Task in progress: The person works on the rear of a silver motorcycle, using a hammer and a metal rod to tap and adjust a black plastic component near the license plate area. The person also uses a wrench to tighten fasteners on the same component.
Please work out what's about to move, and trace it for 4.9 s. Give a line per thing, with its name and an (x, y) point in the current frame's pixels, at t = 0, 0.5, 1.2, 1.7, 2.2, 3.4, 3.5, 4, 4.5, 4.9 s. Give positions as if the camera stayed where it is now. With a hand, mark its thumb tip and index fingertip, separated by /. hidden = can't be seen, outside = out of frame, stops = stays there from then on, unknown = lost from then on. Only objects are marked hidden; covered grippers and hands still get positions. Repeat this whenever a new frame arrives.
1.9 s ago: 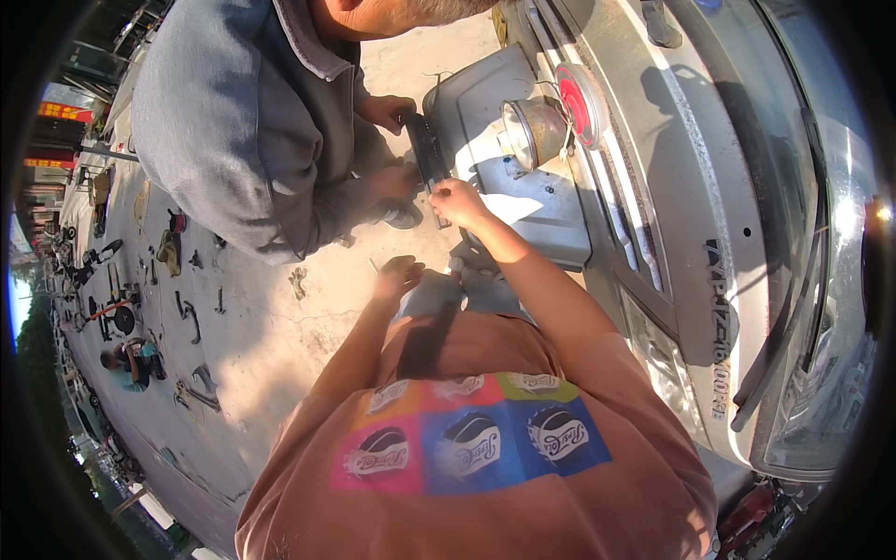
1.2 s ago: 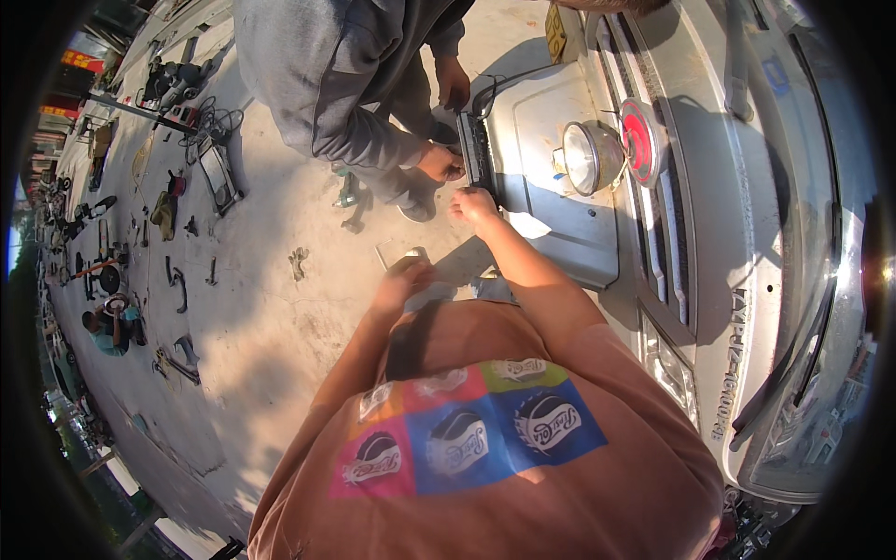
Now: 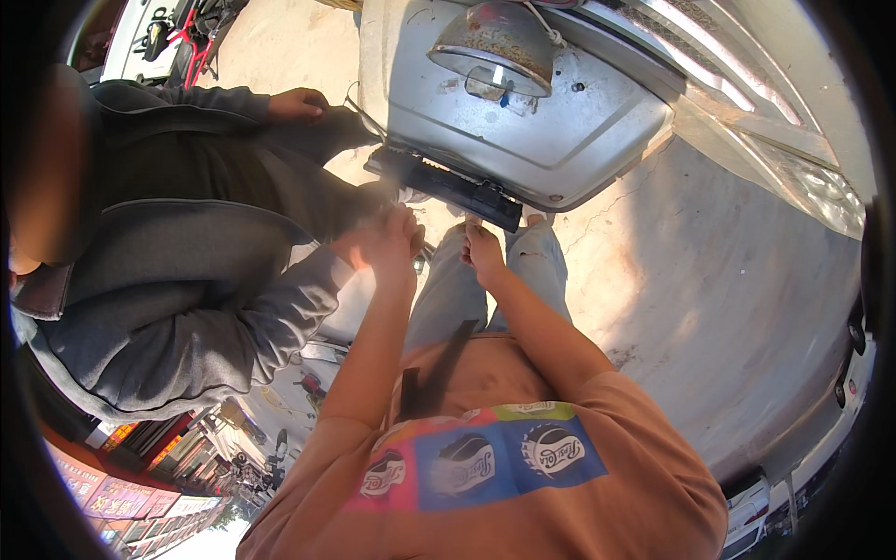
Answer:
black LED light bar: (444, 188) (452, 189) (444, 195) (446, 191) (435, 188) (430, 192) stops
left hand: (398, 209)/(402, 204) (394, 163)/(401, 161) (393, 175)/(403, 164) (401, 173)/(412, 163) (404, 170)/(414, 163) (393, 175)/(404, 165) (392, 175)/(405, 164) (390, 178)/(404, 164) (389, 177)/(402, 162) (390, 180)/(406, 171)
right hand: (465, 225)/(457, 232) (439, 199)/(439, 207) (425, 196)/(431, 201) (433, 215)/(430, 205) (431, 176)/(432, 170) (411, 193)/(415, 190) stops

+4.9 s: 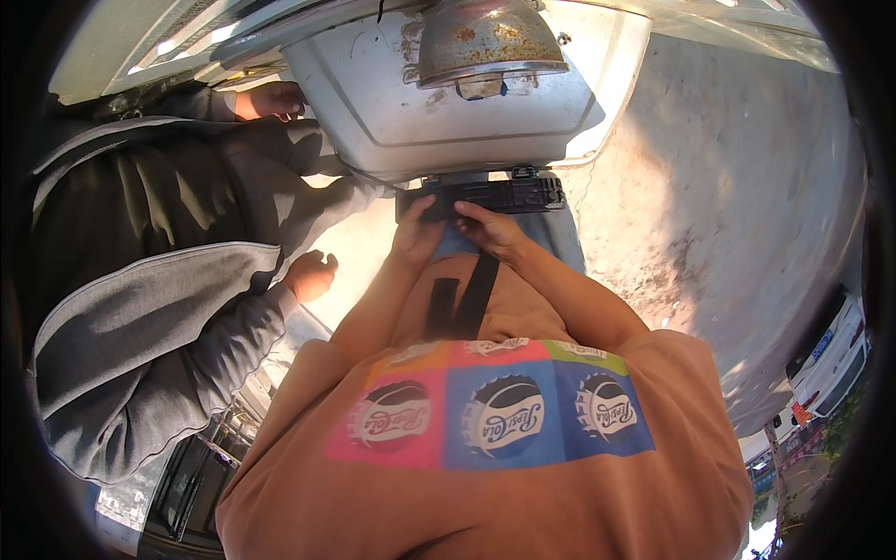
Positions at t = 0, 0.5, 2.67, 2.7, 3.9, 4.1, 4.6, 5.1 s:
left hand: (432, 201)/(441, 184) (425, 207)/(424, 182) (535, 195)/(517, 184) (536, 195)/(517, 185) (505, 198)/(505, 186) (505, 202)/(505, 190) (507, 204)/(504, 193) (533, 188)/(521, 179)
right hand: (458, 208)/(459, 202) (457, 216)/(455, 211) (570, 186)/(554, 184) (569, 186)/(555, 184) (538, 183)/(534, 189) (539, 188)/(534, 192) (541, 197)/(533, 201) (557, 179)/(551, 183)

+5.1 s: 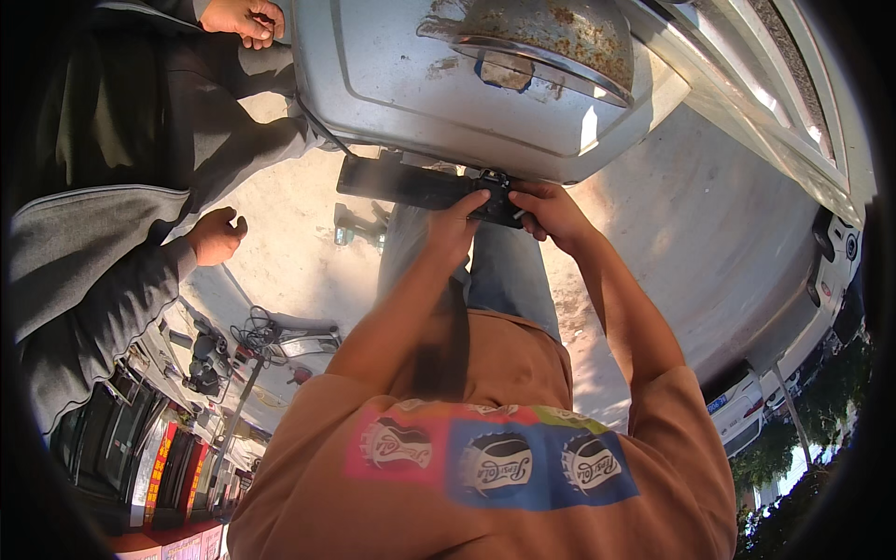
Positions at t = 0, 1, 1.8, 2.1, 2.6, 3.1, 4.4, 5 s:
black LED light bar: (431, 189) (457, 170) (462, 175) (462, 179) (466, 174) (466, 174) (459, 180) (457, 180)
left hand: (484, 195)/(474, 180) (514, 181)/(502, 166) (527, 185)/(515, 176) (527, 189)/(513, 173) (530, 185)/(513, 168) (530, 182)/(511, 167) (522, 195)/(506, 173) (517, 188)/(507, 175)
right hand: (514, 196)/(505, 196) (546, 172)/(553, 178) (560, 183)/(553, 182) (548, 208)/(552, 203) (533, 205)/(544, 179) (538, 195)/(546, 177) (543, 177)/(546, 182) (539, 169)/(552, 181)

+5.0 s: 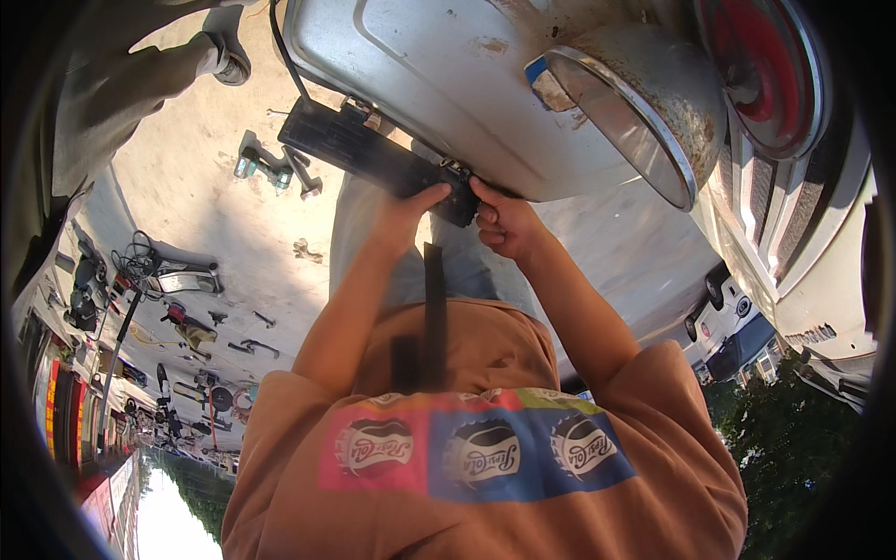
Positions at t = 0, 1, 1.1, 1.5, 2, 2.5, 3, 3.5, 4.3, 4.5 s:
black LED light bar: (378, 160) (380, 162) (381, 162) (386, 166) (376, 174) (364, 175) (347, 183) (359, 175) (359, 170) (364, 168)
small metal hex key: hidden hidden hidden (486, 231) (480, 228) (470, 228) (465, 236) (465, 231) hidden hidden
left hand: (444, 190)/(437, 169) (403, 161)/(401, 151) (401, 160)/(400, 152) (391, 156)/(397, 148) (392, 174)/(400, 162) (387, 183)/(397, 168) (368, 190)/(380, 177) (378, 184)/(384, 168) (385, 177)/(387, 157) (394, 175)/(394, 155)
right hand: (475, 176)/(485, 193) (458, 187)/(449, 177) (456, 183)/(446, 172) (451, 189)/(439, 177) (451, 175)/(435, 172) (435, 177)/(427, 176) (429, 186)/(420, 181) (430, 174)/(425, 168) (443, 182)/(429, 186) (448, 182)/(430, 181)

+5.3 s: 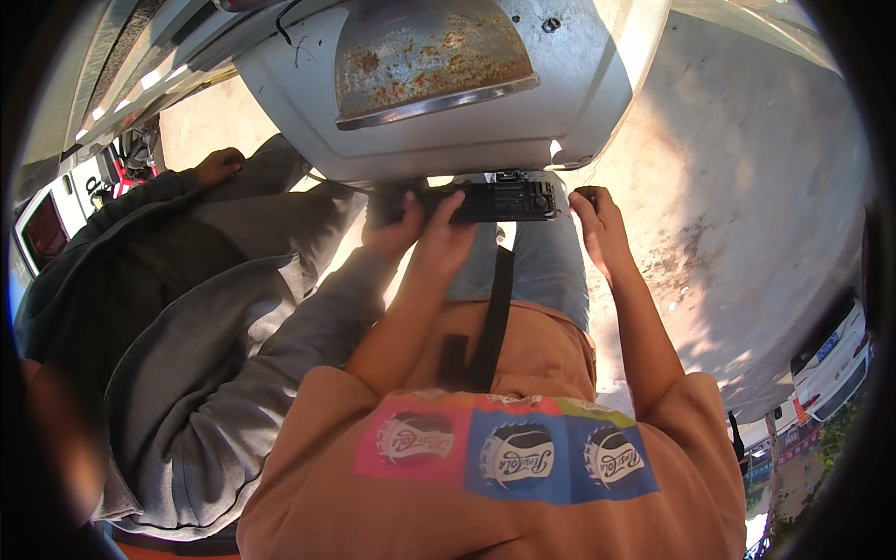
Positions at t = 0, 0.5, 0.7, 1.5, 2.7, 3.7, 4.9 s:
black LED light bar: (465, 203) (448, 207) (451, 206) (451, 205) (444, 193) stops
small metal hex key: hidden (538, 184) (569, 175) hidden hidden hidden hidden
left hand: (461, 195)/(456, 182) (473, 197)/(466, 177) (484, 194)/(476, 171) (510, 195)/(496, 185) (470, 221)/(469, 209) (527, 215)/(492, 176) (527, 209)/(502, 171)
right hand: (570, 196)/(574, 194) (545, 195)/(537, 180) (572, 183)/(564, 170) (539, 174)/(534, 178) (519, 176)/(509, 168) (507, 168)/(499, 161) (516, 157)/(509, 156)

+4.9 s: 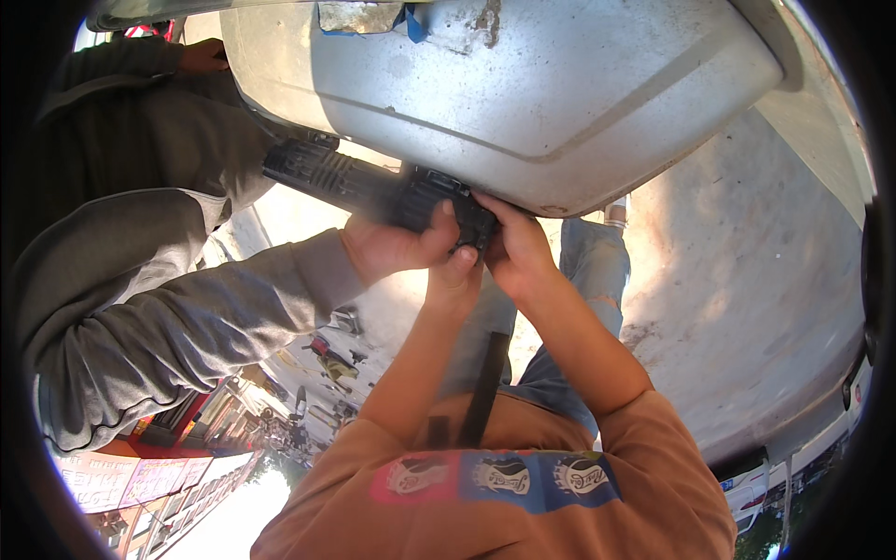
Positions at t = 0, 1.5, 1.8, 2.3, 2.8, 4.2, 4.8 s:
black LED light bar: (381, 195) (397, 205) (401, 228) (410, 251) stops
metal T-handle socket wrench: hidden hidden hidden (498, 249) (498, 249) (537, 271) (623, 288)
small metal hex key: hidden hidden hidden (580, 317) (527, 414) hidden hidden
left hand: (464, 256)/(465, 196) (453, 242)/(438, 173) (465, 236)/(454, 179) (488, 343)/(505, 327) (501, 369)/(513, 371) (513, 357)/(518, 351) (560, 311)/(579, 294)
right hand: (485, 190)/(479, 184) (517, 276)/(493, 217) (518, 286)/(499, 225) (580, 310)/(562, 301) (521, 412)/(512, 411) (531, 298)/(540, 293) (679, 361)/(667, 342)

